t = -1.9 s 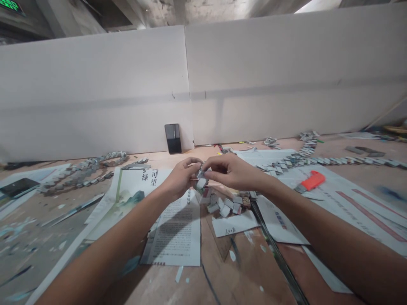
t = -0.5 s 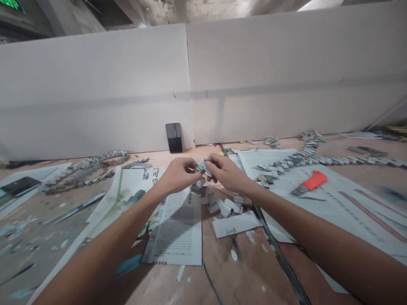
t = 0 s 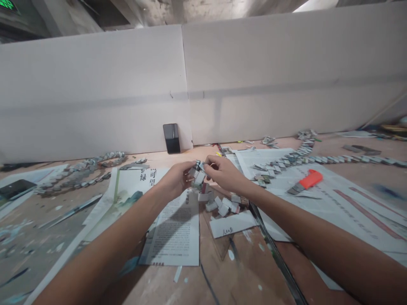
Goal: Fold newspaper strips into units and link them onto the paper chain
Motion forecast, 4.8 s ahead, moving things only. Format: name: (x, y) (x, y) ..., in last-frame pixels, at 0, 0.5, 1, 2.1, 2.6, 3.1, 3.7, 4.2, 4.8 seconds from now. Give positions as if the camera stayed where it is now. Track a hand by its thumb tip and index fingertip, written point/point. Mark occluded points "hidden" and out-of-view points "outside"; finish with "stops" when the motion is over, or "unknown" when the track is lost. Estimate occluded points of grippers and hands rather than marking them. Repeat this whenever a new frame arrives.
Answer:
folded paper chain: (213, 199) (213, 199) (213, 198) (210, 194) (216, 196) (214, 197) (219, 195) (211, 197) (212, 186)
left hand: (198, 162)/(198, 167) (198, 162)/(198, 164) (203, 166)/(206, 160) (203, 165)/(200, 148) (206, 165)/(211, 171) (197, 162)/(195, 150) (193, 162)/(193, 156) (181, 152)/(183, 151) (180, 199)/(184, 186)
right hand: (206, 167)/(209, 173) (206, 167)/(210, 173) (204, 166)/(207, 172) (206, 162)/(208, 158) (207, 159)/(209, 161) (203, 161)/(202, 169) (197, 167)/(201, 175) (193, 187)/(192, 185) (201, 173)/(205, 161)

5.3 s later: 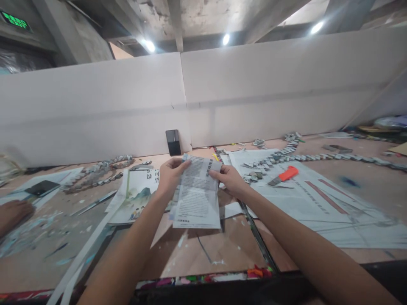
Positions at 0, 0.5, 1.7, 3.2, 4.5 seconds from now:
newspaper strip: (197, 192) (201, 194) (210, 174) (198, 179) (217, 193)
printed newspaper sheet: hidden (187, 225) (194, 219) stops
left hand: (191, 162)/(189, 164) (196, 176)/(195, 177) (205, 162)/(205, 157) (206, 172)/(209, 171) (216, 179)/(218, 179)
right hand: (209, 173)/(207, 174) (215, 175)/(214, 177) (219, 173)/(216, 166) (212, 189)/(208, 188) (220, 168)/(223, 172)

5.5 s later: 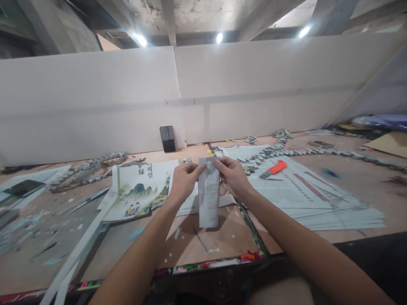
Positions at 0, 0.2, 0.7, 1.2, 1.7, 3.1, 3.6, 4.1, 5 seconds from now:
newspaper strip: (209, 191) (208, 192) (210, 187) (211, 184) (211, 182) (206, 171) (207, 165) (203, 165) (190, 158)
left hand: (205, 165)/(202, 174) (205, 164)/(203, 172) (211, 170)/(210, 174) (214, 174)/(211, 181) (213, 173)/(209, 183) (208, 168)/(206, 172) (206, 167)/(207, 173) (202, 165)/(204, 171) (192, 158)/(194, 163)
right hand: (215, 161)/(215, 167) (214, 161)/(216, 168) (221, 157)/(217, 165) (224, 153)/(221, 161) (225, 153)/(221, 161) (211, 165)/(213, 175) (212, 164)/(213, 173) (208, 170)/(209, 177) (206, 181)/(207, 188)

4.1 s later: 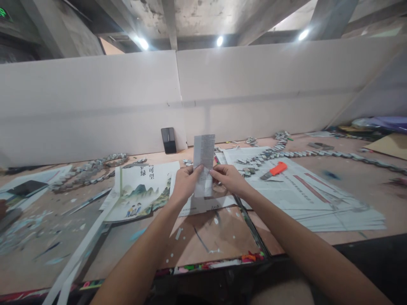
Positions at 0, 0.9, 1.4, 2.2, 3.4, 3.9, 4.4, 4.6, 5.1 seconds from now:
newspaper strip: (203, 166) (191, 159) (207, 174) (204, 177) (210, 186) stops
left hand: (203, 166)/(205, 172) (193, 159)/(195, 164) (207, 171)/(208, 174) (205, 187)/(209, 183) (223, 184)/(219, 186) (223, 183)/(220, 185) (214, 168)/(215, 170) (212, 166)/(213, 166) (211, 166)/(213, 166)
right hand: (208, 171)/(209, 178) (206, 182)/(208, 188) (211, 169)/(210, 172) (222, 158)/(215, 164) (217, 164)/(218, 166) (216, 163)/(219, 167) (218, 164)/(221, 165) stops

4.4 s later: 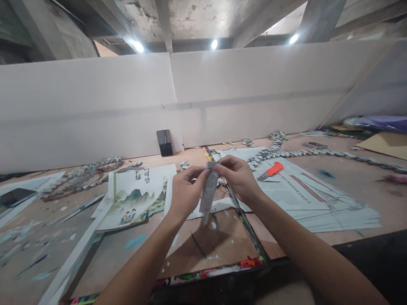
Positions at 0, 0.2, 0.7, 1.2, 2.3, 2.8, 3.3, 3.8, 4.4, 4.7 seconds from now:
newspaper strip: (208, 190) (207, 187) (208, 189) (207, 188) (207, 179) (209, 173) (208, 171) (210, 165) (213, 158) (209, 160)
left hand: (210, 171)/(211, 173) (208, 169)/(209, 169) (207, 169)/(209, 169) (207, 170)/(209, 170) (213, 176)/(215, 184) (213, 176)/(215, 185) (211, 177)/(215, 184) (212, 178)/(214, 187) (212, 178)/(214, 186) (211, 176)/(211, 176)
right hand: (214, 167)/(217, 168) (216, 165)/(217, 167) (214, 165)/(217, 167) (214, 165)/(216, 171) (216, 163)/(214, 166) (216, 162)/(218, 169) (212, 168)/(212, 171) (210, 171)/(211, 174) (211, 168)/(215, 175) (206, 175)/(210, 180)

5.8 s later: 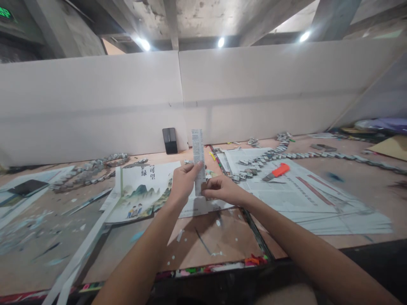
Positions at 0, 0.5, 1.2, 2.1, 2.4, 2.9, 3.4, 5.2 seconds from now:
newspaper strip: (199, 162) (206, 163) (213, 173) (210, 174) (216, 172) (214, 177) (217, 173) (220, 173)
left hand: (202, 162)/(205, 169) (213, 170)/(211, 179) (214, 183)/(211, 191) (216, 186)/(220, 177) (208, 189)/(215, 188) (214, 185)/(211, 181) (220, 176)/(220, 186) unknown
right hand: (204, 193)/(208, 197) (213, 170)/(212, 169) (238, 149)/(237, 153) (215, 173)/(216, 178) (220, 172)/(219, 171) (221, 173)/(218, 174) (222, 169)/(219, 174) (221, 169)/(222, 175)

